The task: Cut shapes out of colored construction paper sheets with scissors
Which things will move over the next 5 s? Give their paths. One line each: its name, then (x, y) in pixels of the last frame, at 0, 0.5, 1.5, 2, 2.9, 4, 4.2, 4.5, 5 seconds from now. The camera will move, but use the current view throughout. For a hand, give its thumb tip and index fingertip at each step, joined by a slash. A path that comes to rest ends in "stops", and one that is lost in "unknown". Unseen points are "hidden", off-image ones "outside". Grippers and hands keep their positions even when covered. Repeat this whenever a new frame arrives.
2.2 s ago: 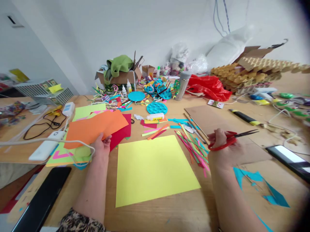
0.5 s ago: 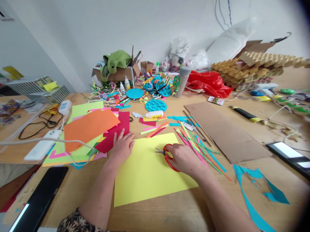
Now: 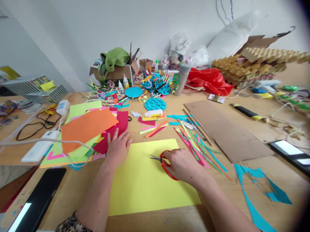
red-handled scissors: (163, 160) (165, 159) (120, 124) (118, 122) (161, 151) (178, 144) (178, 145) (182, 143) (183, 145)
orange paper sheet: (87, 128) (85, 128) (72, 133) (69, 134) (81, 128) stops
green paper sheet with cut corners: hidden (116, 129) (111, 130) (110, 130) (135, 150) (145, 134) (145, 136) (149, 147) (150, 138)
crimson paper sheet: (115, 127) (108, 118) (95, 115) (89, 114) (114, 120) (107, 132) stops
left hand: (130, 140)/(130, 134) (114, 137)/(115, 129) (95, 138)/(103, 129) (92, 138)/(100, 128) (105, 138)/(112, 134) (133, 142)/(134, 141) (132, 142)/(133, 144) (134, 146)/(132, 149) (133, 143)/(142, 147)
right hand: (167, 160)/(167, 162) (168, 160)/(169, 163) (118, 124)/(120, 125) (116, 125)/(118, 124) (154, 152)/(156, 155) (165, 144)/(167, 147) (165, 144)/(167, 146) (169, 143)/(175, 148) (169, 142)/(172, 150)

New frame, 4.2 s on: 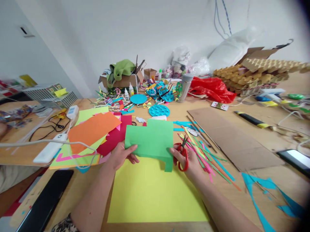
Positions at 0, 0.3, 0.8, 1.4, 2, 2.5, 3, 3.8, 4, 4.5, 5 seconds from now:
red-handled scissors: (183, 150) (187, 148) (188, 150) (186, 150) (182, 150) (186, 150) (178, 159) (175, 162) stops
green paper sheet with cut corners: (151, 140) (155, 152) (155, 142) (149, 144) (148, 146) (144, 139) (135, 132) (138, 134) (138, 133) (125, 128) (127, 128)
left hand: (138, 146)/(139, 148) (140, 150)/(137, 153) (139, 147)/(147, 151) (143, 147)/(144, 148) (142, 146)/(141, 139) (143, 151)/(144, 147) (138, 146)/(139, 149) (141, 149)/(140, 151) (140, 148)/(139, 150) (132, 141)/(130, 140) (133, 143)/(131, 142)
right hand: (170, 149)/(172, 152) (174, 148)/(180, 153) (174, 147)/(177, 155) (173, 149)/(174, 150) (169, 150)/(171, 151) (177, 146)/(173, 146) (167, 155)/(173, 165) (163, 157)/(170, 171) (162, 157)/(169, 171) (161, 160)/(171, 170) (164, 157)/(171, 174)

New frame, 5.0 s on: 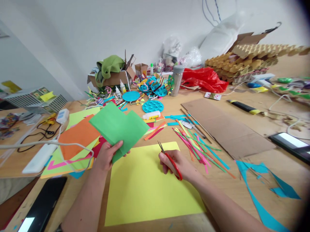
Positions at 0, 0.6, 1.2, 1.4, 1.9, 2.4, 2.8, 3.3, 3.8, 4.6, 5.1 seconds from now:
red-handled scissors: (168, 158) (163, 158) (162, 161) (162, 160) (162, 163) (164, 162) (166, 160) (164, 165) (158, 170) (200, 146) (188, 151)
green paper sheet with cut corners: (119, 128) (110, 127) (111, 127) (111, 127) (121, 130) (124, 131) (123, 130) (120, 128) (119, 129) (120, 129) (117, 129)
left hand: (125, 142)/(124, 142) (120, 138)/(118, 136) (121, 139)/(119, 137) (122, 139)/(119, 138) (127, 144)/(127, 141) (129, 147)/(129, 141) (128, 146)/(128, 144) (124, 145)/(123, 143) (123, 143)/(122, 141) (126, 144)/(124, 143) (124, 142)/(122, 142)
right hand: (158, 155)/(167, 170) (156, 162)/(164, 159) (155, 164)/(164, 163) (154, 163)/(163, 162) (152, 165)/(163, 165) (152, 162)/(162, 170) (155, 155)/(162, 170) (151, 165)/(164, 171) (148, 178)/(159, 172) (197, 142)/(200, 147) (190, 151)/(189, 153)

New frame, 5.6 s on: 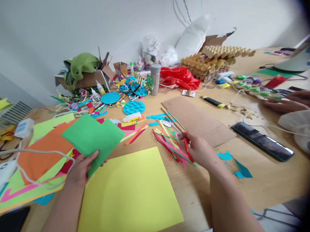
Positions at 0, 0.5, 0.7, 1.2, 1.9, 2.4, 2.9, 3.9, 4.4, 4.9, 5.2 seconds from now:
red-handled scissors: (186, 146) (192, 144) (187, 145) (195, 139) (189, 144) (189, 145) (197, 133) (214, 133) (203, 134) (166, 175) (148, 195)
green paper sheet with cut corners: (93, 138) (93, 138) (92, 138) (93, 138) (93, 137) (94, 138) (97, 138) (72, 138) (48, 150) (51, 148) (51, 148)
left hand: (101, 153)/(100, 152) (102, 154)/(100, 152) (101, 154)/(99, 151) (101, 153)/(100, 151) (101, 154)/(100, 153) (102, 153)/(100, 152) (105, 155)/(106, 151) (88, 153)/(80, 154) (67, 153)/(63, 153) (63, 150)/(59, 154) (67, 151)/(59, 153)
right hand: (181, 141)/(180, 142) (180, 143)/(185, 149) (177, 146)/(181, 151) (184, 140)/(188, 146) (177, 142)/(185, 149) (178, 142)/(185, 149) (186, 130)/(185, 136) (203, 126)/(198, 131) (193, 129)/(189, 134) unknown

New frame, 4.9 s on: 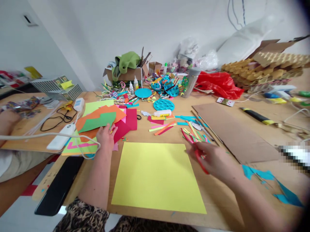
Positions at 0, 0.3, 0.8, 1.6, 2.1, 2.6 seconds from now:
red-handled scissors: (195, 169) (172, 181) (175, 177) (179, 177) (194, 182) (210, 188)
left hand: (110, 124)/(107, 127) (112, 126)/(108, 126) (115, 126)/(109, 126) (108, 129)/(103, 122) (96, 128)/(85, 125) (84, 125)/(76, 124)

